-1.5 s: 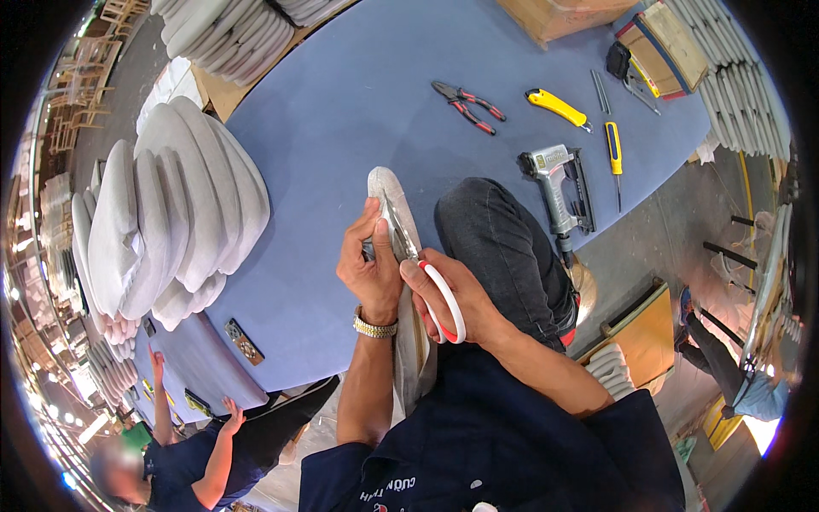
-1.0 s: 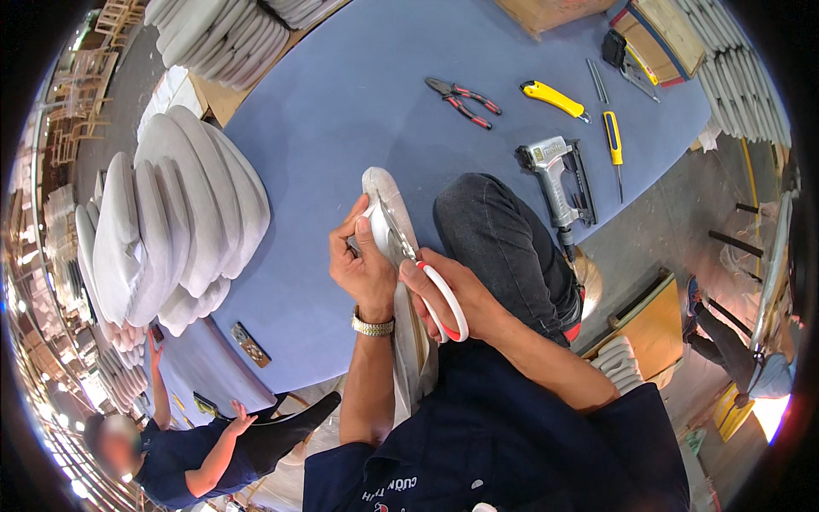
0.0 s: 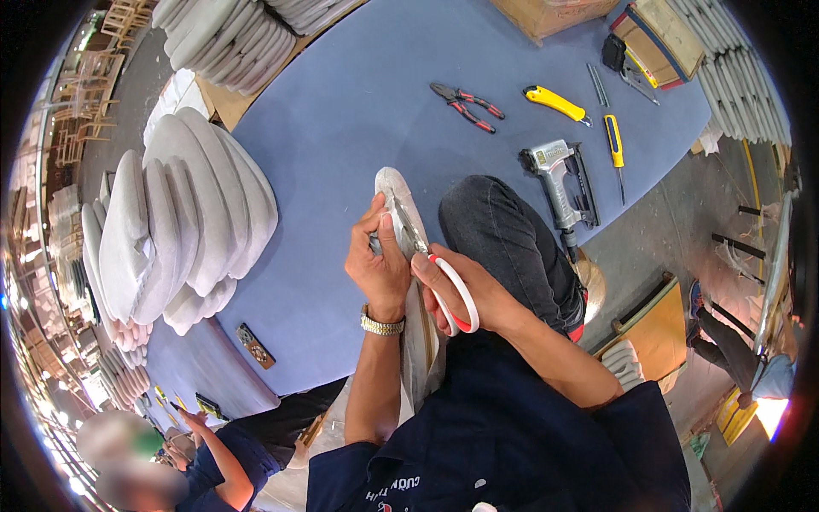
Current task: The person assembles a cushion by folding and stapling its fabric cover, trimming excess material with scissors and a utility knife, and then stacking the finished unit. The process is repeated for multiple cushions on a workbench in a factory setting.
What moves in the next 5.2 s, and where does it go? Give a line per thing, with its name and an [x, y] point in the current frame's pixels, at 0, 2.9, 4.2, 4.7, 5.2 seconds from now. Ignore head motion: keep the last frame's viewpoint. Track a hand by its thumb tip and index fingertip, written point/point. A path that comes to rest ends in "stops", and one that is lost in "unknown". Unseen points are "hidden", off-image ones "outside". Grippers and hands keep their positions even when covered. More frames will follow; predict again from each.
grey fabric cushion: [416, 292] [354, 392] [295, 471] [403, 363] [429, 315]
red and white scissors: [435, 266] [490, 140] stops
left hand: [383, 215]/[382, 214] [351, 374]/[383, 339] [368, 365]/[371, 344] [426, 362]/[405, 336] [404, 332]/[393, 321]
right hand: [413, 255]/[425, 286] [347, 293]/[364, 209] [324, 350]/[276, 371] [445, 350]/[403, 351] [496, 250]/[491, 217]

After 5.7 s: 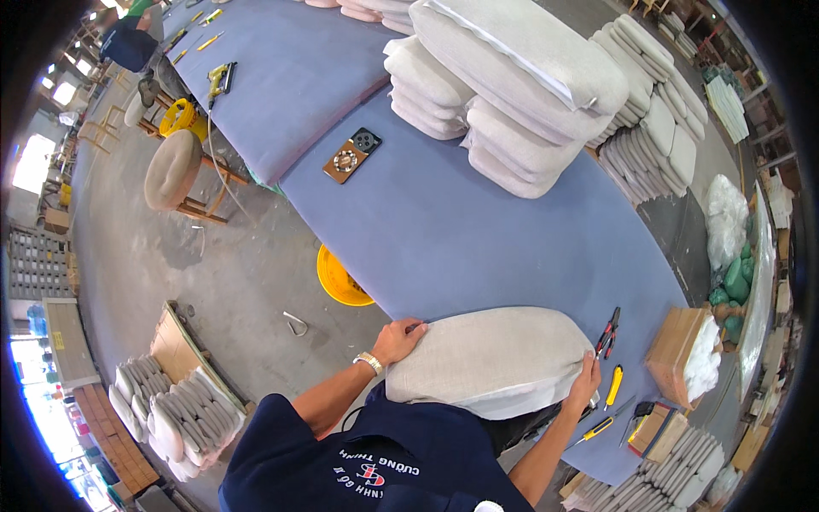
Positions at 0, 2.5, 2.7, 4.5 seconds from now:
grey fabric cushion: [490, 361] [475, 268] stops
phone in a brown case: [352, 155] hidden hidden [490, 378]
left hand: [425, 324]/[419, 319] outside outside [522, 419]/[566, 404]
right hand: [589, 354]/[584, 353] [363, 467]/[360, 463] [371, 458]/[368, 455] [518, 421]/[540, 392]

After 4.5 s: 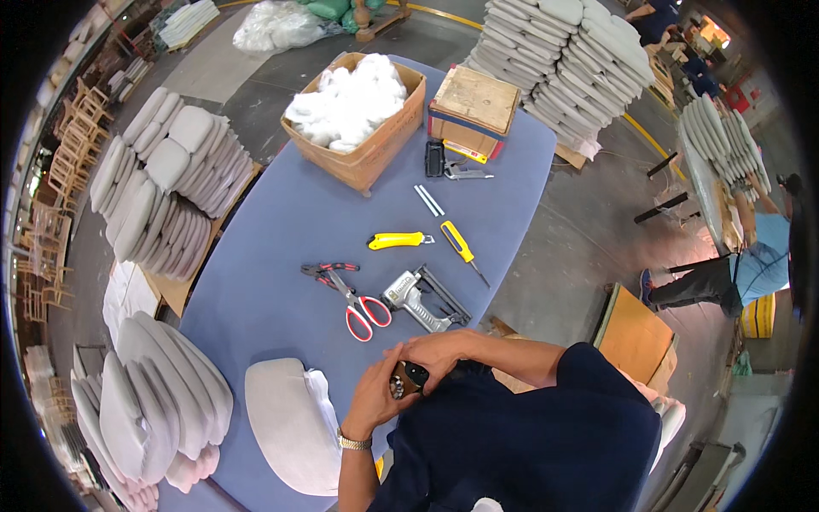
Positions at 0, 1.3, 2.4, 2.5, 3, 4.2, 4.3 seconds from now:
phone in a brown case: [408, 379] [509, 226] [499, 103] [493, 106] hidden hidden hidden
wooden box lid: [475, 99] [475, 99] [467, 64] [473, 75] [476, 95] stops
left hand: [417, 398]/[400, 344] [452, 113]/[457, 119] [446, 75]/[451, 78] [466, 90]/[464, 93] [497, 183]/[492, 179] [345, 379]/[337, 362] [338, 386]/[327, 370]
right hand: [426, 393]/[395, 365] [509, 231]/[499, 232] [509, 122]/[519, 105] [498, 120]/[505, 109] [497, 96]/[496, 88] [461, 239]/[458, 234] [435, 259]/[432, 253]

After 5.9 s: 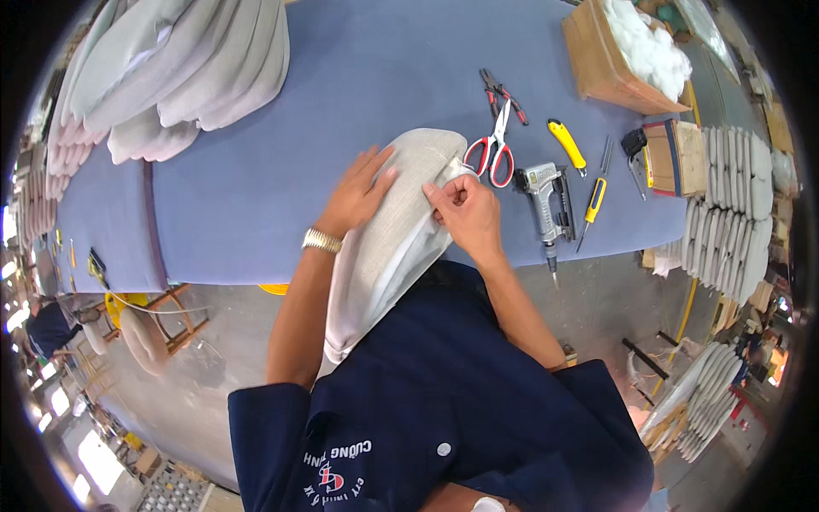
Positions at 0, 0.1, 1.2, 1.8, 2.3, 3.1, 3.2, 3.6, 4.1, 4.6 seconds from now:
grey fabric cushion: [390, 237] [393, 229] [408, 223] [411, 209] [405, 211] [397, 213] [399, 214] [399, 216] [398, 214] [399, 207]
silver pneumatic staple gun: [546, 201] [546, 201] [546, 201] [547, 192] [494, 230] [497, 248] [496, 251] [526, 249] [495, 231] [491, 225]
left hand: [390, 177]/[387, 155] [404, 150]/[406, 134] [427, 204]/[423, 154] [440, 204]/[422, 155] [433, 207]/[419, 155] [443, 212]/[425, 160] [444, 212]/[426, 161] [445, 207]/[424, 158] [440, 208]/[425, 156] [440, 214]/[427, 161]
right hand: [428, 187]/[445, 200] [421, 185]/[437, 194] [433, 188]/[428, 206] [534, 203]/[554, 185] [476, 244]/[488, 198] [480, 264]/[495, 224] [482, 263]/[497, 225] [501, 259]/[521, 221] [478, 242]/[488, 205] [476, 239]/[479, 198]

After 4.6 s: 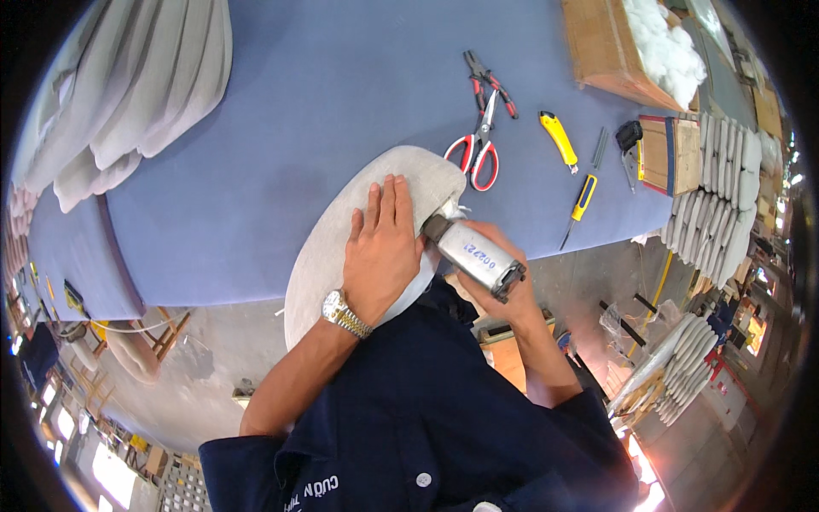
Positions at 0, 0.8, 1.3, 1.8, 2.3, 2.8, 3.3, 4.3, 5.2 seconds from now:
grey fabric cushion: [371, 239] [368, 241] [371, 251] [377, 242] [377, 239] [370, 239] [371, 242] [368, 264] [372, 251]
silver pneumatic staple gun: [475, 257] [474, 258] [464, 259] [463, 267] [460, 279] [455, 278] [452, 280] [447, 283] [443, 297]
left hand: [417, 237]/[399, 179] [416, 244]/[414, 173] [388, 208]/[385, 168] [397, 243]/[378, 186] [399, 254]/[379, 193] [396, 249]/[377, 187] [392, 249]/[374, 190] [361, 215]/[355, 181] [384, 271]/[358, 213]
right hand: [458, 273]/[461, 226] [454, 275]/[458, 233] [444, 265]/[452, 227] [442, 273]/[449, 228] [446, 290]/[447, 240] [442, 285]/[443, 240] [437, 288]/[440, 244] [432, 282]/[432, 245] [431, 301]/[428, 255]

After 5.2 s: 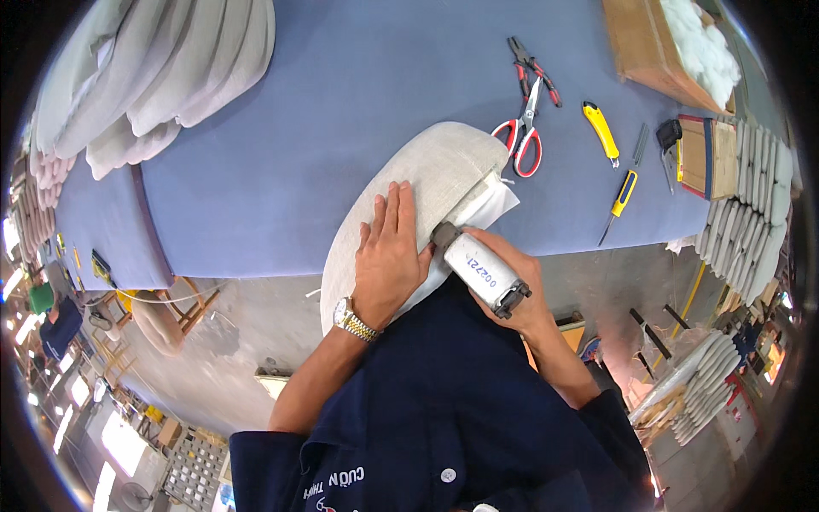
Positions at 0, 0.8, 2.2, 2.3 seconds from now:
left hand: [422, 242]/[400, 180] [420, 236]/[409, 172] [415, 252]/[387, 193] [413, 249]/[386, 188]

